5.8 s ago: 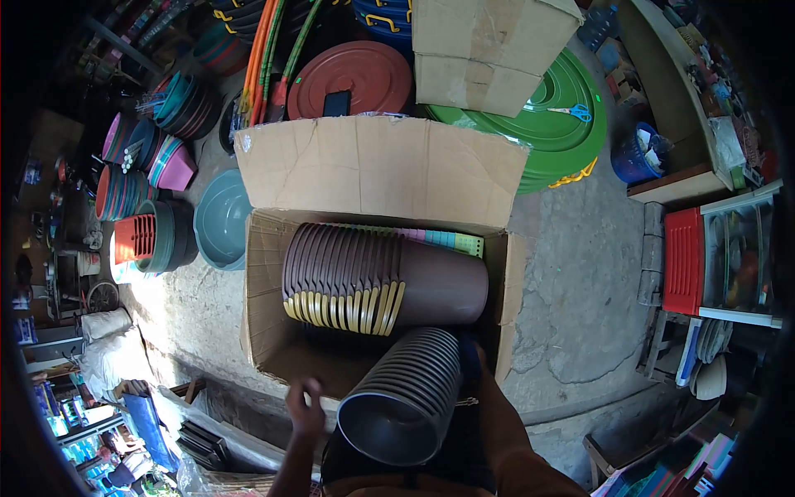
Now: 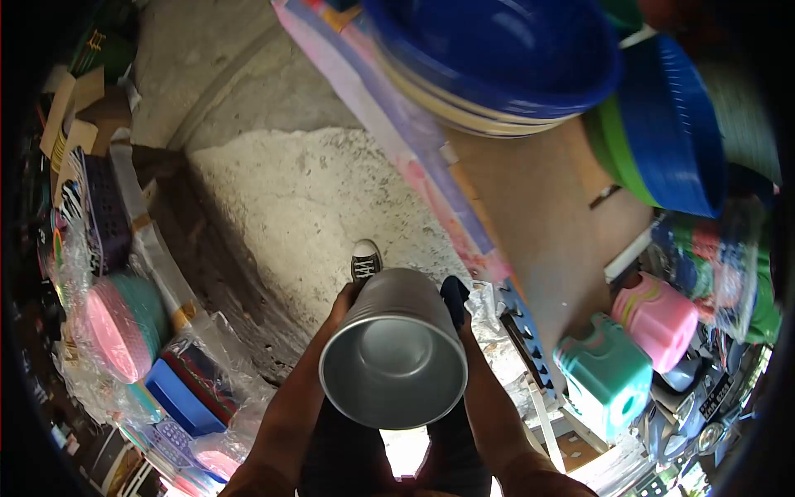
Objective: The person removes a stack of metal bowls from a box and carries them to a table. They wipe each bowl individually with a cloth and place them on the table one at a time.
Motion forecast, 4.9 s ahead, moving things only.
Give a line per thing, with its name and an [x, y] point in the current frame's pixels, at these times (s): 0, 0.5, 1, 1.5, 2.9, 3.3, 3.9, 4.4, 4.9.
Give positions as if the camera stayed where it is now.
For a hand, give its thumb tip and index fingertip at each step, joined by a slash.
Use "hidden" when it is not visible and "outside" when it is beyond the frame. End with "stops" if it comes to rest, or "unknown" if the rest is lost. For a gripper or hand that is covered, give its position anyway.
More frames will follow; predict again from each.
stack of silver bowls: [395, 345] [398, 264] [391, 262] [378, 243] stops
dark blue cloth: [455, 298] [434, 217] [440, 236] [441, 244] [449, 279] [450, 321] [488, 354] [521, 367] [515, 360]
left hand: [355, 274]/[373, 276] [355, 201]/[363, 208] [352, 208]/[364, 217] [334, 244]/[335, 235] [342, 255]/[337, 238] [363, 277]/[339, 252] [462, 332]/[471, 330] [486, 361]/[483, 324] [489, 383]/[492, 338]
right hand: [452, 310]/[442, 305] [431, 240]/[421, 238] [445, 250]/[432, 246] [442, 297]/[436, 293] [462, 286]/[464, 283] [452, 338]/[460, 327] [448, 404]/[461, 372] [501, 386]/[520, 362] [462, 392]/[490, 351]

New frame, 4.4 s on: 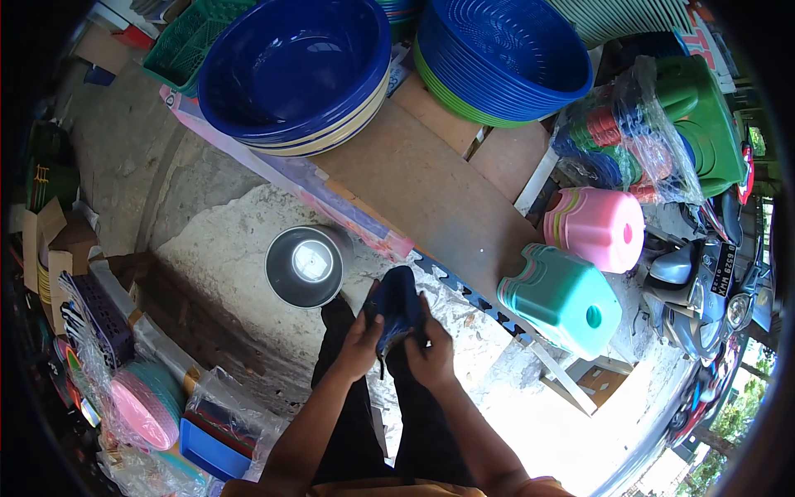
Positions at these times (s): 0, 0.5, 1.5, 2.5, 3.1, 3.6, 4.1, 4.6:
dark blue cloth: [395, 308] [394, 305] [329, 276] [445, 419] hidden hidden hidden hidden
silver bowl: hidden hidden [304, 269] [414, 377] outside outside outside outside
left hand: [382, 317]/[377, 289] [393, 334]/[388, 298] [275, 279]/[267, 272] [310, 382]/[302, 411] outside unknown
right hand: [413, 335]/[419, 309] [387, 351]/[393, 310] [341, 269]/[355, 265] [438, 360]/[440, 330] [562, 463]/[569, 468] [575, 475]/[599, 495] outside unknown

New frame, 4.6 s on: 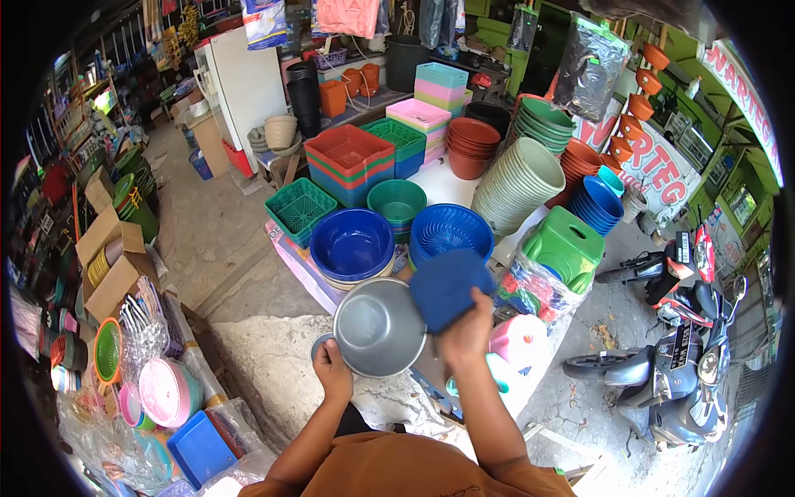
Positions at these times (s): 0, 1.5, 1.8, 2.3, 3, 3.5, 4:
dark blue cloth: [450, 288] [407, 318] [448, 314] [396, 337] [422, 386] [400, 380] [422, 363]
silver bowl: [380, 327] [393, 357] [395, 336] [389, 327] [380, 342] [385, 350] [414, 331]
left hand: [330, 342]/[343, 351] [359, 343]/[371, 360] [338, 331]/[366, 329] [353, 324]/[389, 324] [390, 366]/[389, 360] [375, 382]/[383, 376] [387, 329]/[388, 325]
right hand: [473, 289]/[456, 276] [403, 350]/[400, 312] [453, 320]/[436, 319] [383, 377]/[376, 336] [434, 381]/[429, 385] [404, 366]/[415, 369] [428, 351]/[432, 350]

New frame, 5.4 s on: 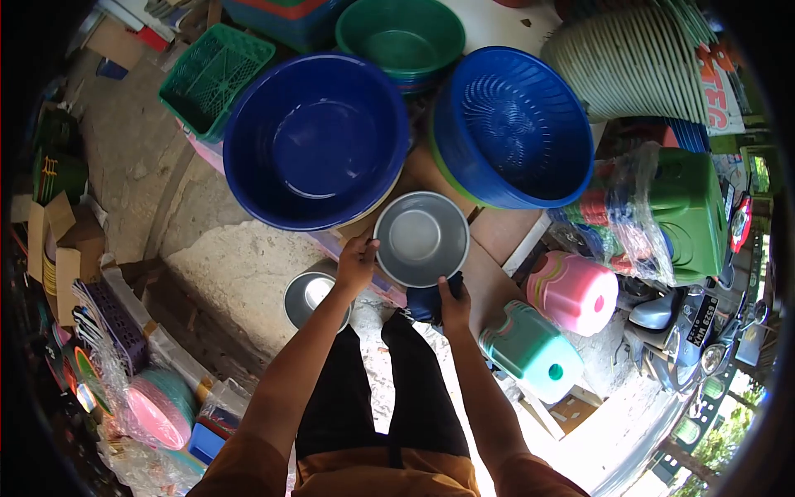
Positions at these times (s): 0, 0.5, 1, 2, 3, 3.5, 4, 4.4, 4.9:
dark blue cloth: [430, 299] [354, 333] [344, 323] [211, 369] [168, 461] [498, 323] [159, 474] [370, 443] [565, 411]
silver bowl: hidden hidden [318, 304] [182, 376] [236, 429] [193, 385] [312, 410] [284, 448] [305, 413]
left hand: [376, 243]/[373, 226] [288, 321]/[278, 308] [294, 320]/[287, 315] [139, 377]/[154, 395] [149, 426]/[182, 434] [107, 380]/[149, 402] [140, 394]/[210, 372] [175, 423]/[181, 421] [189, 397]/[190, 401]
right hand: [442, 280]/[444, 276] [355, 330]/[358, 327] [347, 314]/[358, 306] [208, 402]/[187, 349] [91, 438]/[100, 356] [521, 365]/[482, 283] outside/[143, 487] [434, 461]/[365, 468] [571, 448]/[586, 399]

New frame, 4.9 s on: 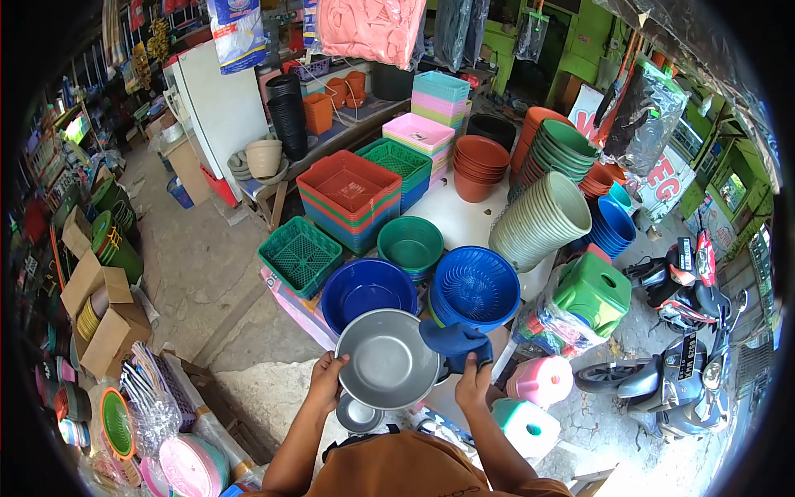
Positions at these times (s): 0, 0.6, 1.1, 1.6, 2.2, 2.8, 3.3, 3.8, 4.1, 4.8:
dark blue cloth: [457, 343] [449, 340] [435, 341] [388, 369] [441, 349] [428, 336] [443, 397] [459, 399] [468, 381] [454, 381]
silver bowl: [388, 359] [401, 361] [385, 359] [390, 353] [381, 339] [386, 363] [394, 367] [424, 376] [436, 360] [426, 358]
left hand: [346, 357]/[342, 361] [363, 368]/[353, 359] [392, 406]/[387, 399] [347, 360]/[371, 374] [323, 340]/[357, 331] [379, 371]/[381, 364] [402, 396]/[401, 385] [431, 410]/[437, 404] [400, 374]/[397, 363] [402, 370]/[399, 363]
right hand: [468, 358]/[466, 343] [444, 354]/[450, 343] [438, 351]/[444, 337] [388, 406]/[374, 367] [423, 358]/[428, 340] [421, 342]/[418, 338] [453, 393]/[454, 390] [457, 386]/[464, 384] [464, 367]/[466, 368] [453, 367]/[454, 365]

